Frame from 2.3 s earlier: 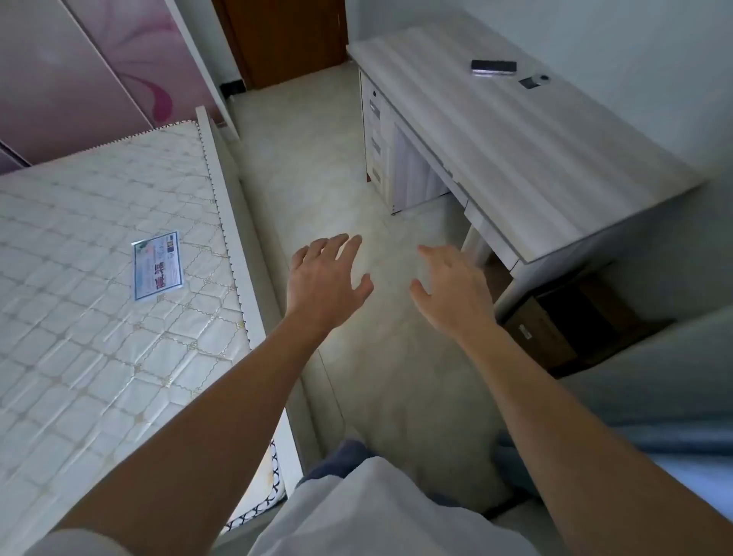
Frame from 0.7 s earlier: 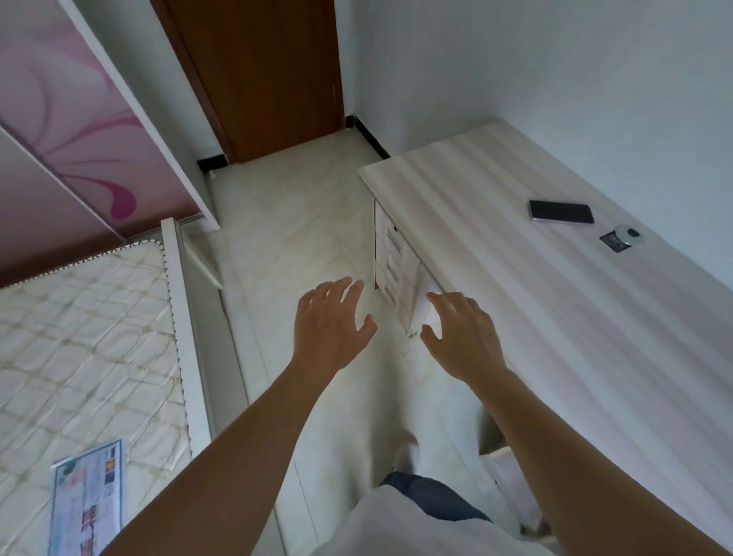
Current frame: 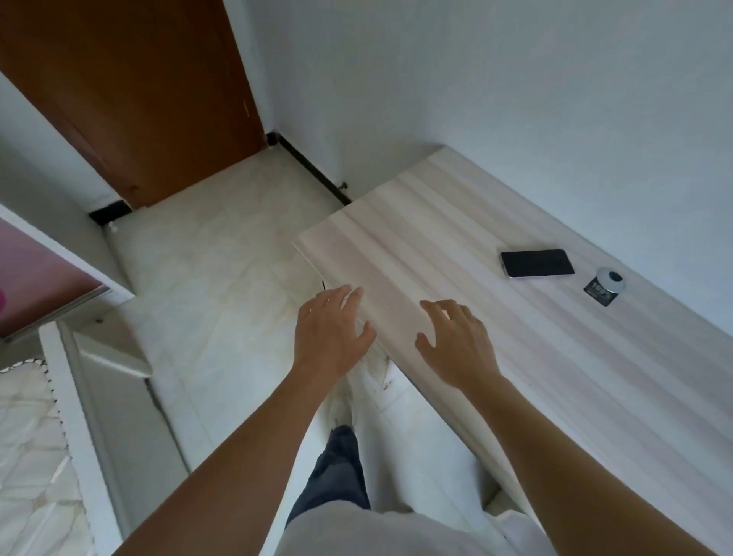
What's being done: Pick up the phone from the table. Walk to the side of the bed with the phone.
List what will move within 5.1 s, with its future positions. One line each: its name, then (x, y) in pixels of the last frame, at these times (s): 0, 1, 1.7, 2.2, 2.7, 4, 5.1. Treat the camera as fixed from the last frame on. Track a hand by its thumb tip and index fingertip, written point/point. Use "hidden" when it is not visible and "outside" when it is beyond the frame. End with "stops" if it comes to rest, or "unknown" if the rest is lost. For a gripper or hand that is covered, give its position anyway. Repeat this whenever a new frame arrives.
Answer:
black smartphone: (537, 264) (537, 264) (551, 262) (546, 269) (524, 269) (466, 263) (230, 325)
left hand: (366, 322)/(355, 292) (494, 243)/(497, 223) (544, 268)/(535, 246) (552, 277)/(545, 251) (537, 260)/(525, 255) (479, 245)/(473, 247) (216, 308)/(210, 317)
right hand: (419, 336)/(426, 305) (529, 298)/(549, 287) (537, 305)/(556, 293) (535, 304)/(561, 297) (550, 287)/(572, 283) (473, 279)/(453, 289) (261, 326)/(259, 347)

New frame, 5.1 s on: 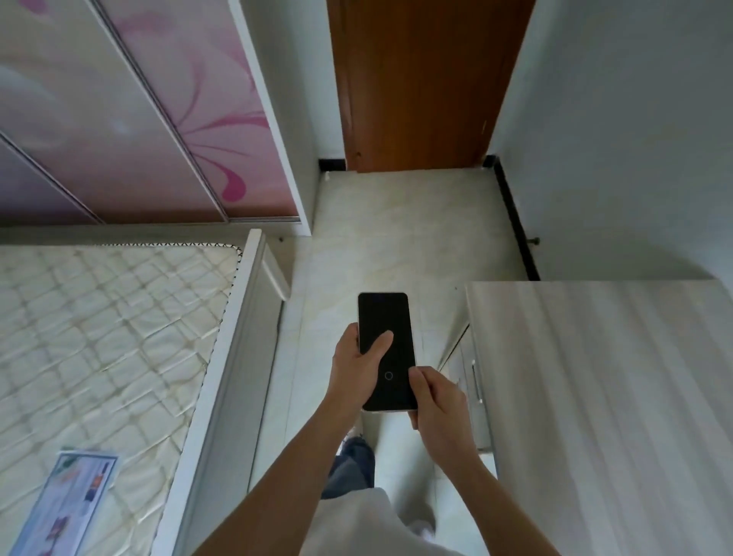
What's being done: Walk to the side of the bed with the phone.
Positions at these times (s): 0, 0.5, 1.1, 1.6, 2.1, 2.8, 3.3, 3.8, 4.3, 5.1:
black smartphone: (387, 351) (313, 239) (300, 176) (299, 107) (267, 99) (159, 90) (93, 103) (30, 89) outside outside
left hand: (387, 332)/(377, 333) (312, 225)/(306, 230) (297, 167)/(295, 172) (296, 100)/(293, 101) (262, 94)/(259, 95) (154, 89)/(151, 89) (87, 102)/(86, 107) (23, 92)/(22, 96) outside outside
right hand: (413, 374)/(400, 390) (335, 250)/(328, 267) (316, 181)/(310, 190) (315, 109)/(315, 120) (281, 102)/(285, 107) (172, 87)/(180, 93) (105, 95)/(113, 103) (40, 81)/(46, 84) outside outside

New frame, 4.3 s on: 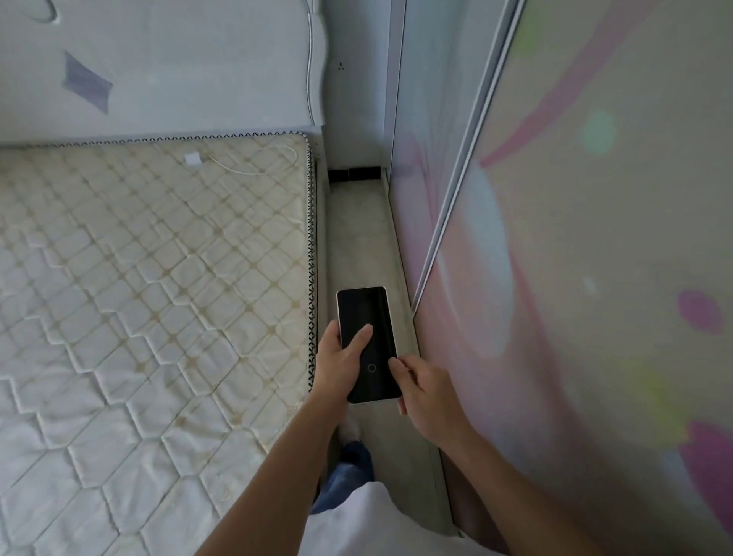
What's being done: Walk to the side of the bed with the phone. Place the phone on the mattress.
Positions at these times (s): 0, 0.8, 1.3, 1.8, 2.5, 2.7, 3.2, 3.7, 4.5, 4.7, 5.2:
black smartphone: (370, 345) (330, 200) (346, 128) (347, 94) (303, 47) (290, 47) (248, 42) (227, 64) (236, 170) (231, 184) (225, 191)
left hand: (368, 329)/(363, 328) (329, 189)/(325, 193) (345, 117)/(342, 120) (347, 85)/(344, 90) (302, 37)/(301, 44) (289, 39)/(287, 45) (244, 39)/(242, 42) (221, 60)/(217, 68) (230, 167)/(229, 171) (227, 182)/(225, 184) (220, 188)/(220, 196)
right hand: (391, 362)/(386, 384) (345, 204)/(340, 223) (360, 134)/(355, 142) (359, 95)/(354, 104) (313, 49)/(310, 56) (300, 47)/(300, 54) (260, 38)/(268, 42) (239, 58)/(244, 60) (243, 163)/(247, 163) (240, 178)/(245, 177) (242, 181)/(243, 182)

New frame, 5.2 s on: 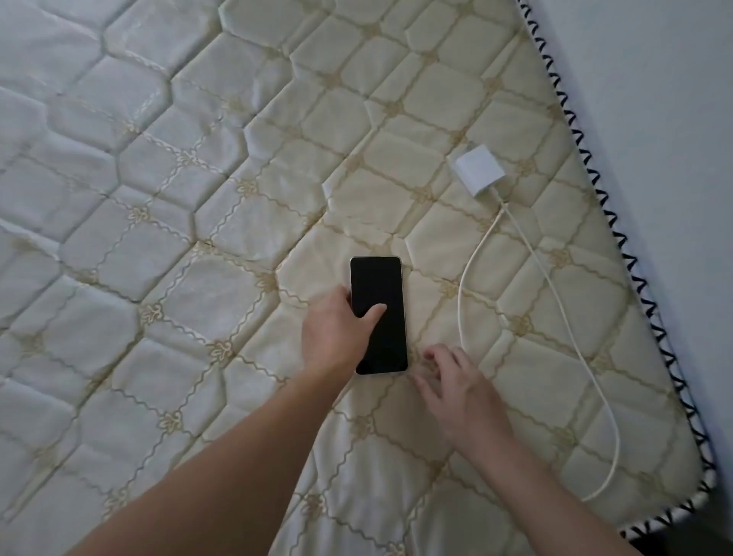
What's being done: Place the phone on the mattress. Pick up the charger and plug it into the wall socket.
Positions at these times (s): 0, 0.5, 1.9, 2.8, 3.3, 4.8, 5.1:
white charger plug: (479, 170) (479, 170) (558, 210) hidden hidden outside outside
white charging cable: (596, 384) (596, 384) (564, 487) hidden hidden outside outside
left hand: (381, 301)/(358, 307) (344, 269)/(322, 240) (345, 273)/(321, 201) unknown
right hand: (414, 372)/(423, 360) (438, 322)/(440, 303) (521, 229)/(550, 212) unknown

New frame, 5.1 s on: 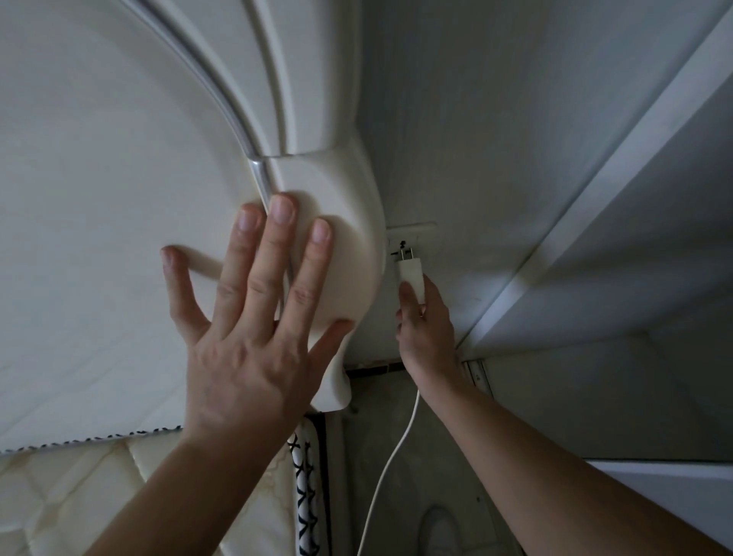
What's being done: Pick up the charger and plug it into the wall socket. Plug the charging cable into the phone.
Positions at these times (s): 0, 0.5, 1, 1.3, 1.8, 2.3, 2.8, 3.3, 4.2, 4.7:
white charging cable: (387, 467) (391, 468) (394, 472) (404, 478) (386, 468) (392, 467) outside stops
left hand: (342, 309)/(302, 222) (341, 307)/(304, 221) (342, 308)/(306, 223) (344, 305)/(306, 220) (340, 308)/(298, 216) (343, 311)/(308, 223) (316, 416)/(301, 230) unknown
right hand: (405, 284)/(404, 275) (399, 281)/(402, 268) (397, 275)/(389, 279) (394, 260)/(387, 267) (385, 283)/(397, 299) (395, 283)/(409, 305) (387, 264)/(407, 236) unknown

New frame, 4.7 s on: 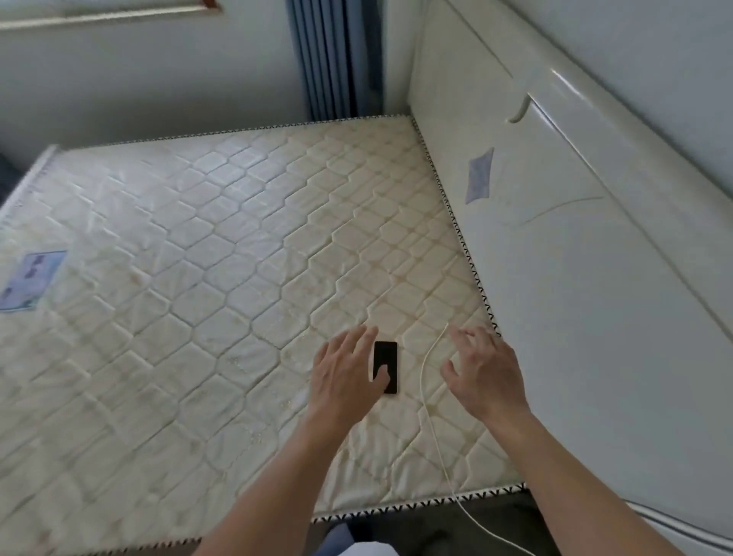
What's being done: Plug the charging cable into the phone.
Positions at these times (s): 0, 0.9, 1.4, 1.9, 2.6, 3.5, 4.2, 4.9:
white charging cable: (438, 447) (438, 447) (438, 447) (424, 424) (380, 466) (376, 471) (373, 477) (371, 484)
left hand: (386, 365)/(372, 324) (386, 362)/(386, 341) (390, 393)/(394, 356) (394, 385)/(397, 346) (392, 373)/(397, 342) stops
right hand: (450, 363)/(453, 334) (431, 356)/(435, 345) (441, 331)/(448, 334) (443, 330)/(446, 335) (396, 393)/(397, 399) (390, 391)/(391, 397) stops

